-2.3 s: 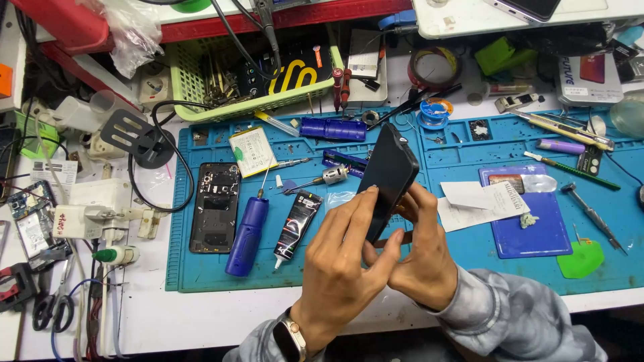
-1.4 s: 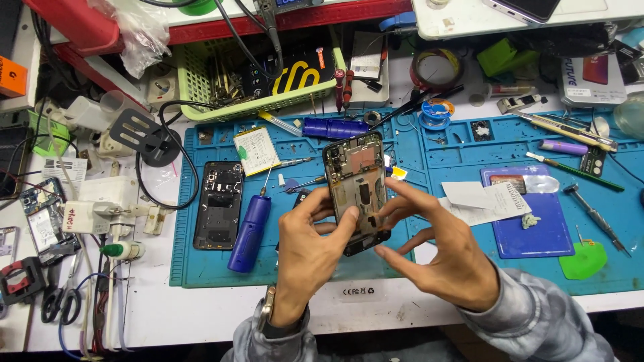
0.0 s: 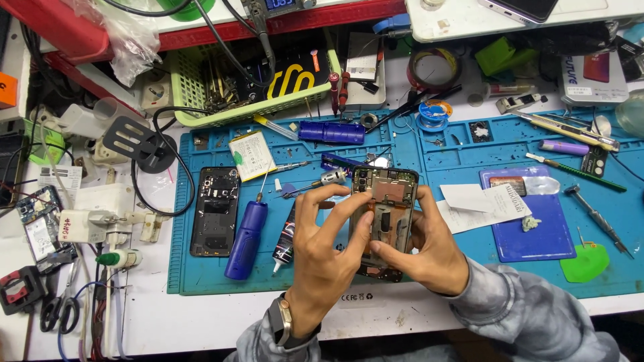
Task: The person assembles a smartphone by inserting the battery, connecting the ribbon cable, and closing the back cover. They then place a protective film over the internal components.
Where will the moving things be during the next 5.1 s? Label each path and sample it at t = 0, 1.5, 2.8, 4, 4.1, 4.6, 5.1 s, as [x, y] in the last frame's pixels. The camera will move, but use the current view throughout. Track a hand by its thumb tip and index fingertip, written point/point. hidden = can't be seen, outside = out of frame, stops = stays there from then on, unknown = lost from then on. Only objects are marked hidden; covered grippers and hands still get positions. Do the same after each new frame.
opened smartphone body: [383, 223] [374, 230] [369, 240] [368, 239] [368, 239] [381, 225] [379, 230]
left hand: [368, 214]/[367, 194] [357, 213]/[340, 190] [360, 221]/[359, 224] [359, 218]/[361, 221] [359, 218]/[356, 228] [371, 239]/[371, 199] [369, 225]/[373, 221]
right hand: [372, 243]/[389, 197] [370, 253]/[385, 209] [369, 262]/[378, 215] [366, 261]/[377, 212] [366, 261]/[373, 211] [376, 251]/[387, 197] [374, 255]/[384, 200]

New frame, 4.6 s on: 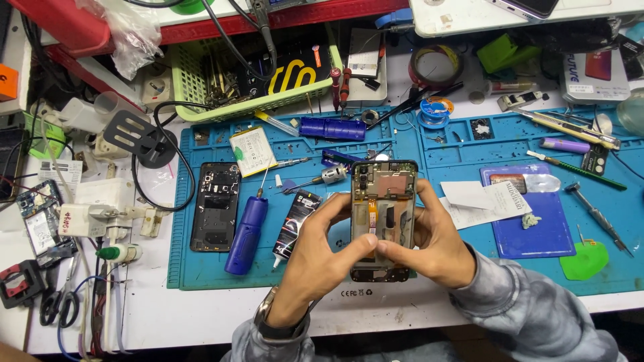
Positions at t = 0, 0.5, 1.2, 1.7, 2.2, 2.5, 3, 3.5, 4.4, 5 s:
opened smartphone body: [382, 220] [381, 225] [376, 230] [383, 216] [379, 217] [379, 218] [388, 206] [398, 194] [403, 189] [404, 194]
left hand: [373, 234]/[373, 194] [371, 219]/[375, 216] [367, 209]/[375, 206] [381, 235]/[379, 194] [368, 212]/[377, 202] [366, 212]/[377, 203] [369, 238]/[376, 229] [379, 245]/[374, 238] [378, 253]/[386, 256] [371, 250]/[372, 252]
right hand: [377, 246]/[389, 192] [376, 250]/[385, 196] [373, 253]/[382, 203] [377, 241]/[392, 191] [388, 238]/[392, 187] [385, 235]/[393, 189] [393, 218]/[400, 176] [397, 215]/[418, 175] [401, 206]/[423, 168] [397, 211]/[420, 174]

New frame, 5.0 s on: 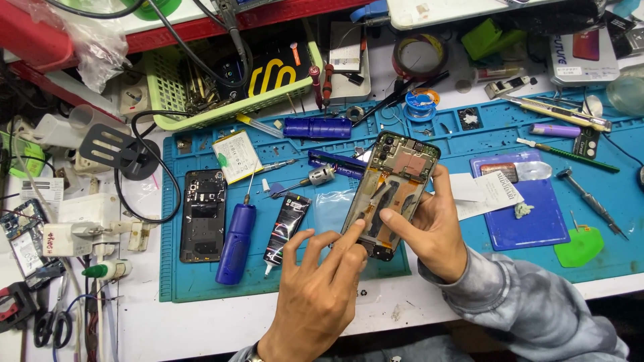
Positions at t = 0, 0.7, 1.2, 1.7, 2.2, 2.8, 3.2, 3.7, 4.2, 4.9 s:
opened smartphone body: [390, 195] [417, 188] [400, 200] [399, 199] [385, 202] [376, 210] [374, 210] [369, 215] [369, 221] [384, 208]
left hand: [359, 255]/[359, 257] [375, 271]/[387, 280] [380, 296]/[407, 282] [407, 299]/[375, 306] [362, 226]/[345, 193] [367, 224]/[349, 217] [352, 220]/[341, 232] [358, 220]/[333, 242] [350, 216]/[331, 236] [374, 239]/[350, 216]
right hand: [384, 212]/[406, 172] [407, 198]/[438, 157] [393, 213]/[418, 169] [393, 209]/[415, 170] [385, 218]/[406, 181] [375, 226]/[394, 185] [371, 226]/[392, 186] [367, 233]/[385, 195] [364, 240]/[384, 198] [366, 228]/[396, 178]

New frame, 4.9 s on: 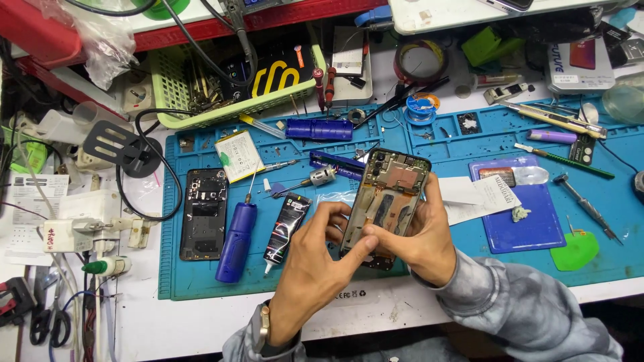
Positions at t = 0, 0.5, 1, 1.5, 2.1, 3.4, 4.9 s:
opened smartphone body: [384, 208] [396, 207] [400, 211] [404, 210] [402, 220] [389, 231] [399, 229]
left hand: [374, 238]/[351, 215] [376, 231]/[373, 237] [374, 232]/[366, 249] [376, 239]/[377, 246] [384, 239]/[362, 260] [359, 228]/[359, 244] [368, 249]/[370, 234]
right hand: [366, 227]/[396, 178] [380, 218]/[406, 179] [388, 209]/[408, 184] [400, 199]/[414, 179] [395, 211]/[410, 187] [371, 228]/[389, 204] [382, 214]/[389, 210]

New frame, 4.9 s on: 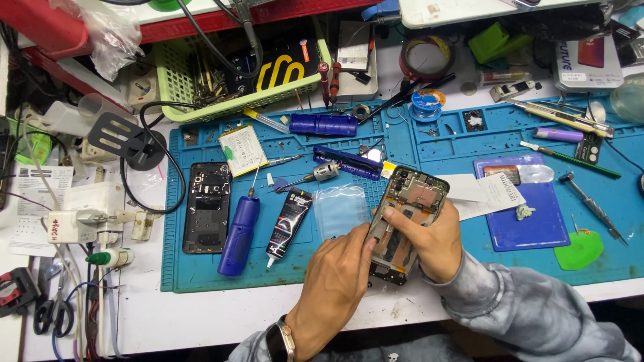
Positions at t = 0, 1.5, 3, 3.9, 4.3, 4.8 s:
opened smartphone body: [402, 224] [367, 236] [347, 208] [353, 195] stops
white phone battery with green sticker: [243, 150] [243, 150] [314, 230] [343, 206] stops
left hand: [371, 243]/[373, 228] [235, 167]/[222, 155] [331, 257]/[311, 180] [349, 223]/[343, 200] [352, 223]/[349, 203] [365, 228]/[359, 208]
right hand: [386, 209]/[393, 205] [342, 219]/[354, 210] [354, 220]/[352, 178] [362, 215]/[363, 167] [364, 218]/[367, 170] [368, 216]/[363, 168]

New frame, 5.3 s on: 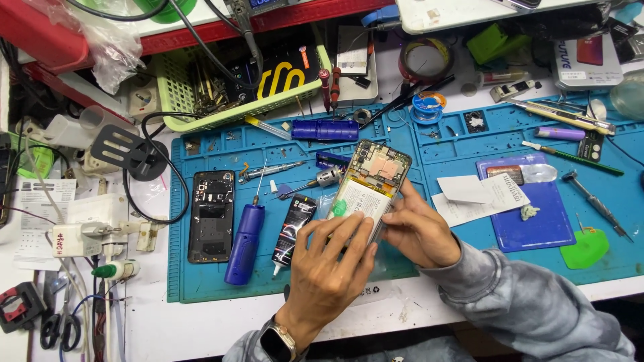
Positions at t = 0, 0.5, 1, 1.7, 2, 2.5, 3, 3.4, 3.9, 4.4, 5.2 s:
opened smartphone body: [367, 198] [370, 200] [367, 203] [360, 217] [361, 216] [361, 218] [352, 236] [362, 219] [370, 209] [364, 226] [369, 230]
white phone battery with green sticker: [360, 209] [364, 215] [363, 219] [358, 228] [357, 227] [358, 230] [350, 248] [358, 231] [364, 223] [361, 241] [367, 243]
left hand: [375, 242]/[370, 221] [363, 251]/[354, 207] [366, 256]/[357, 210] [356, 237]/[318, 189] [320, 221]/[332, 216] [333, 232]/[335, 212] [327, 220]/[322, 243] [333, 226]/[334, 209] [341, 233]/[340, 205] [354, 236]/[350, 225] [361, 243]/[354, 225]
right hand: [387, 215]/[377, 168] [390, 214]/[380, 168] [390, 216]/[376, 170] [383, 229]/[370, 179] [384, 226]/[371, 178] [384, 223]/[372, 186] [371, 240]/[354, 200] [379, 224]/[367, 186] [388, 211]/[376, 179] [380, 218]/[364, 192] [383, 210]/[370, 194]

